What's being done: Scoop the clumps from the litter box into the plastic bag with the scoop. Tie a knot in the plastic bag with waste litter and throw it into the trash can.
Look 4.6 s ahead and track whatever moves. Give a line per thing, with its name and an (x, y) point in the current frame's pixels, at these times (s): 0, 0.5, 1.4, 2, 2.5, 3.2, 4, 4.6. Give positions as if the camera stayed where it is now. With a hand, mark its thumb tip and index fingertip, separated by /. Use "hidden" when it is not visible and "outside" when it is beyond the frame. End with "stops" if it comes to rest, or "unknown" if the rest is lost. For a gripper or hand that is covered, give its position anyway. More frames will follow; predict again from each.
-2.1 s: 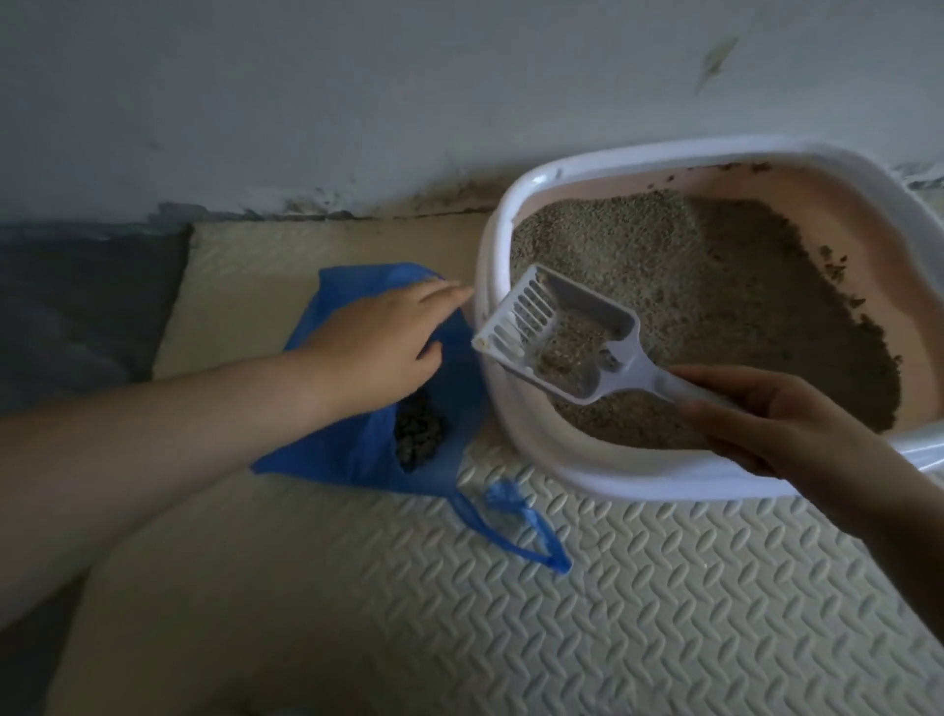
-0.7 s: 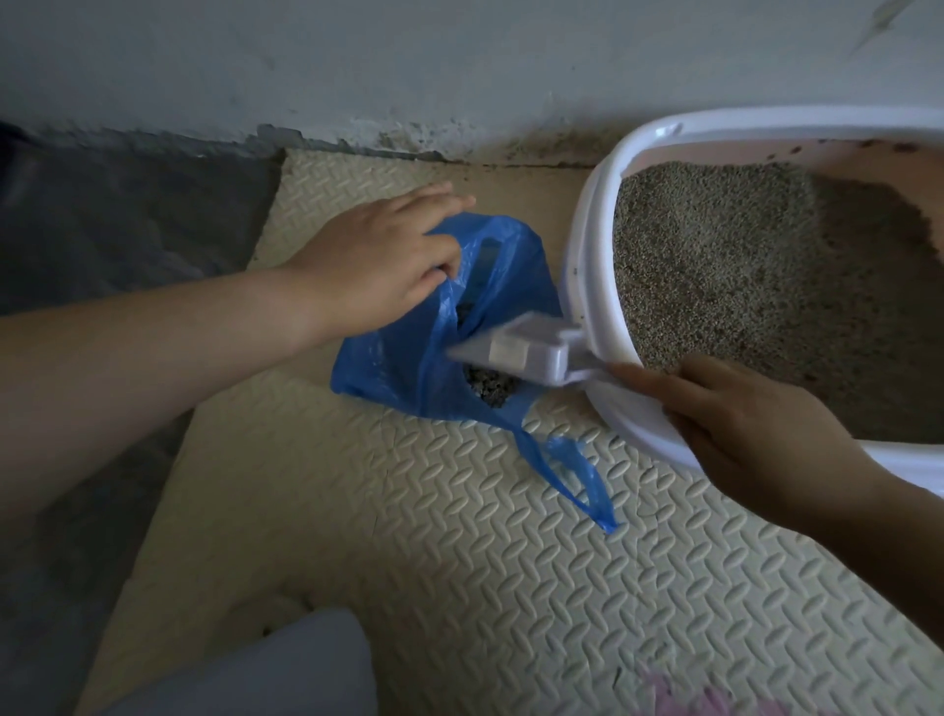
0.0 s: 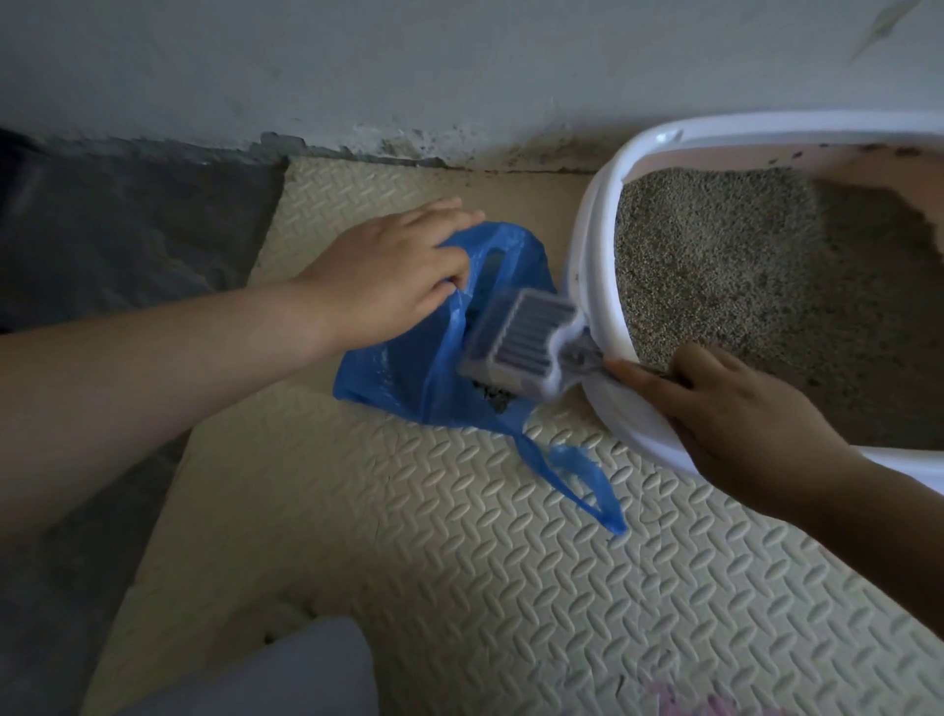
grey slotted litter scoop: (546, 350) (549, 355) (692, 271) (718, 327) (695, 356) (688, 363) stops
blue plastic bag: (443, 347) (446, 345) (473, 340) (484, 349) (487, 355) (479, 356) (464, 346) (465, 346)
left hand: (451, 286)/(450, 290) (456, 281)/(456, 285) (464, 280)/(469, 288) (494, 296)/(496, 302) (502, 299)/(504, 306) (496, 292)/(504, 297) (475, 283)/(502, 260) (473, 297)/(482, 286)
right hand: (679, 428)/(616, 363) (677, 422)/(619, 359) (773, 339)/(745, 334) (760, 365)/(745, 337) (700, 428)/(709, 361) (591, 470)/(587, 416) (545, 460)/(541, 445) (540, 441)/(534, 429)

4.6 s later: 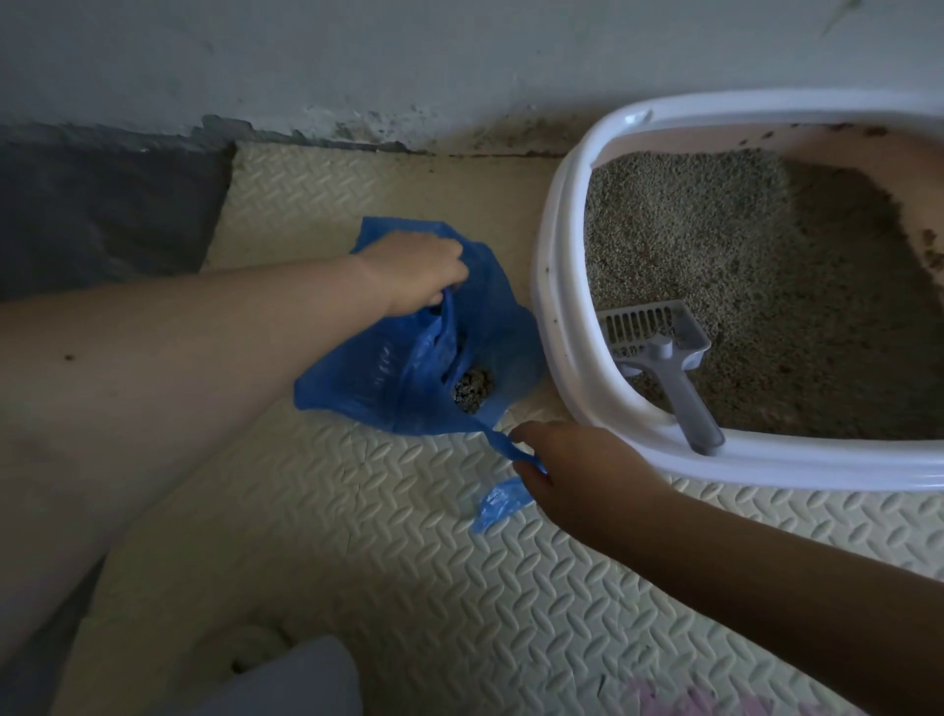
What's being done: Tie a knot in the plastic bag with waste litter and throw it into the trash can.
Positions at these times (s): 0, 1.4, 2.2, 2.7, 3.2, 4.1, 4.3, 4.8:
blue plastic bag: (431, 347) (274, 211) (281, 216) (250, 123) (350, 177) (387, 205) (382, 208) (383, 212)
left hand: (440, 293)/(449, 280) (182, 95)/(188, 90) (262, 118)/(251, 126) outside outside outside outside outside
right hand: (512, 446)/(506, 432) outside outside outside outside outside outside outside

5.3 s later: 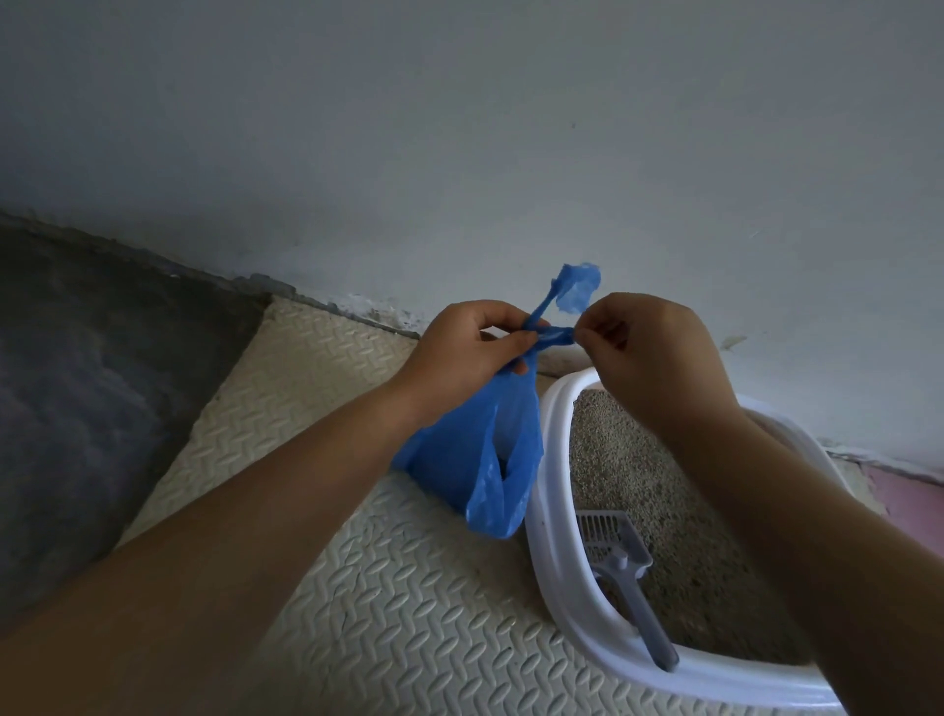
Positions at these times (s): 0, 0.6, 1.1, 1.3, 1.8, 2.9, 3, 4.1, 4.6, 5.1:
blue plastic bag: (479, 447) (463, 439) (455, 440) (454, 444) (450, 448) (456, 446) (456, 446) (455, 438) (466, 437) (466, 438)
left hand: (531, 331)/(548, 326) (497, 338)/(504, 330) (505, 345)/(501, 342) (505, 355)/(506, 350) (499, 361)/(497, 350) (499, 368)/(495, 358) (497, 366)/(495, 355) (451, 353)/(447, 345) (484, 383)/(482, 332) (457, 364)/(444, 378)
right hand: (586, 331)/(576, 332) (547, 397)/(540, 398) (524, 391)/(521, 394) (517, 380)/(516, 351) (502, 384)/(510, 379) (518, 391)/(529, 383) (525, 386)/(528, 377) (601, 377)/(594, 376) (600, 371)/(586, 359) (614, 364)/(597, 357)

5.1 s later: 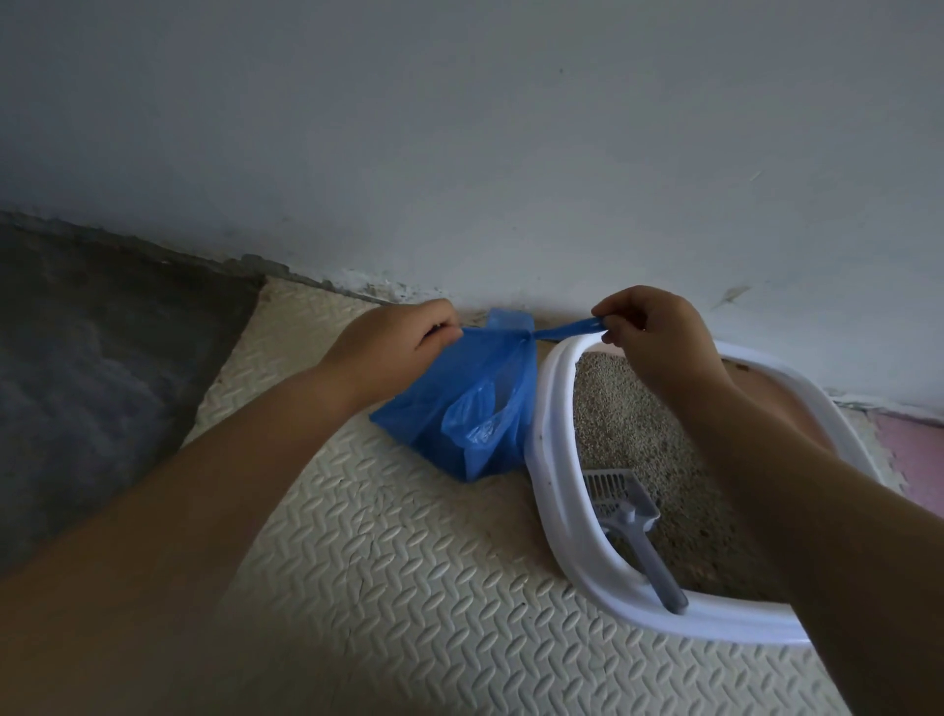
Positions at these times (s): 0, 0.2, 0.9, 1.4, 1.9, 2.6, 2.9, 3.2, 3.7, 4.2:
blue plastic bag: (468, 402) (467, 404) (465, 421) (464, 417) (456, 420) (425, 410) (415, 410) (399, 392) outside outside
left hand: (454, 328)/(442, 342) (446, 339)/(431, 354) (356, 392)/(342, 409) (446, 307)/(442, 315) (497, 304)/(491, 296) (415, 291)/(412, 306) (359, 274)/(359, 282) (145, 271)/(155, 286) unknown
right hand: (613, 318)/(595, 312) (617, 326)/(598, 324) (648, 358)/(627, 355) (581, 276)/(585, 265) (490, 274)/(500, 258) (399, 417)/(433, 384) (453, 384)/(437, 369) (419, 329)/(389, 319) unknown

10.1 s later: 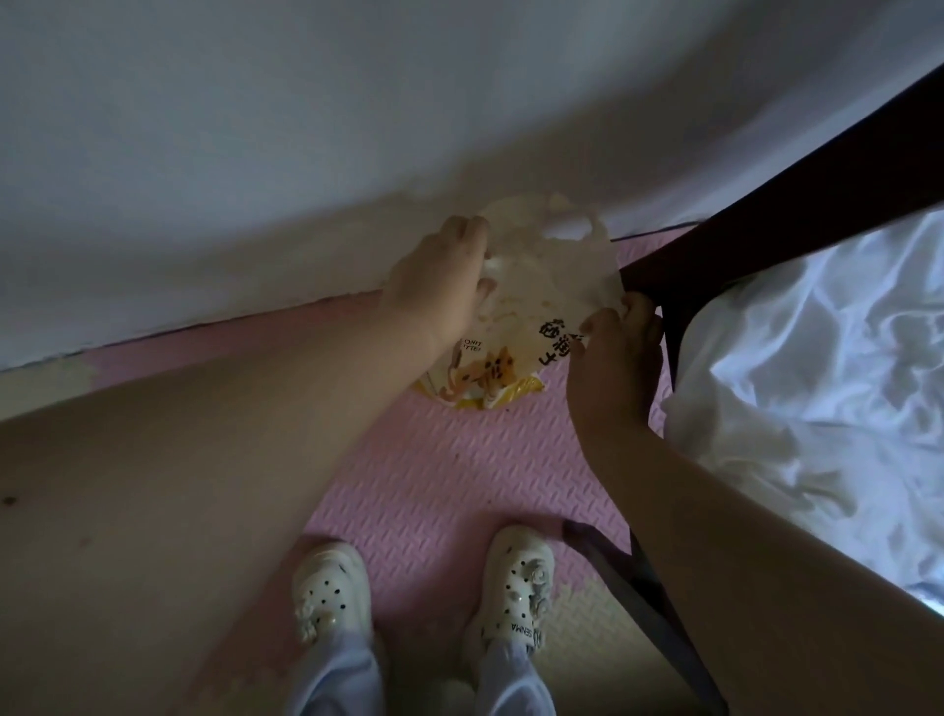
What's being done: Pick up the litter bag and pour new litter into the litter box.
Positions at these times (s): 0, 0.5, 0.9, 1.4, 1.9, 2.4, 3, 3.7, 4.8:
cream and yellow cat litter bag: (524, 307) (479, 326) (474, 350) hidden hidden hidden hidden hidden hidden
left hand: (493, 277)/(482, 244) (377, 329)/(358, 326) (345, 379)/(319, 392) unknown
right hand: (583, 347)/(588, 339) (552, 322)/(575, 284) (567, 368)/(572, 369) unknown

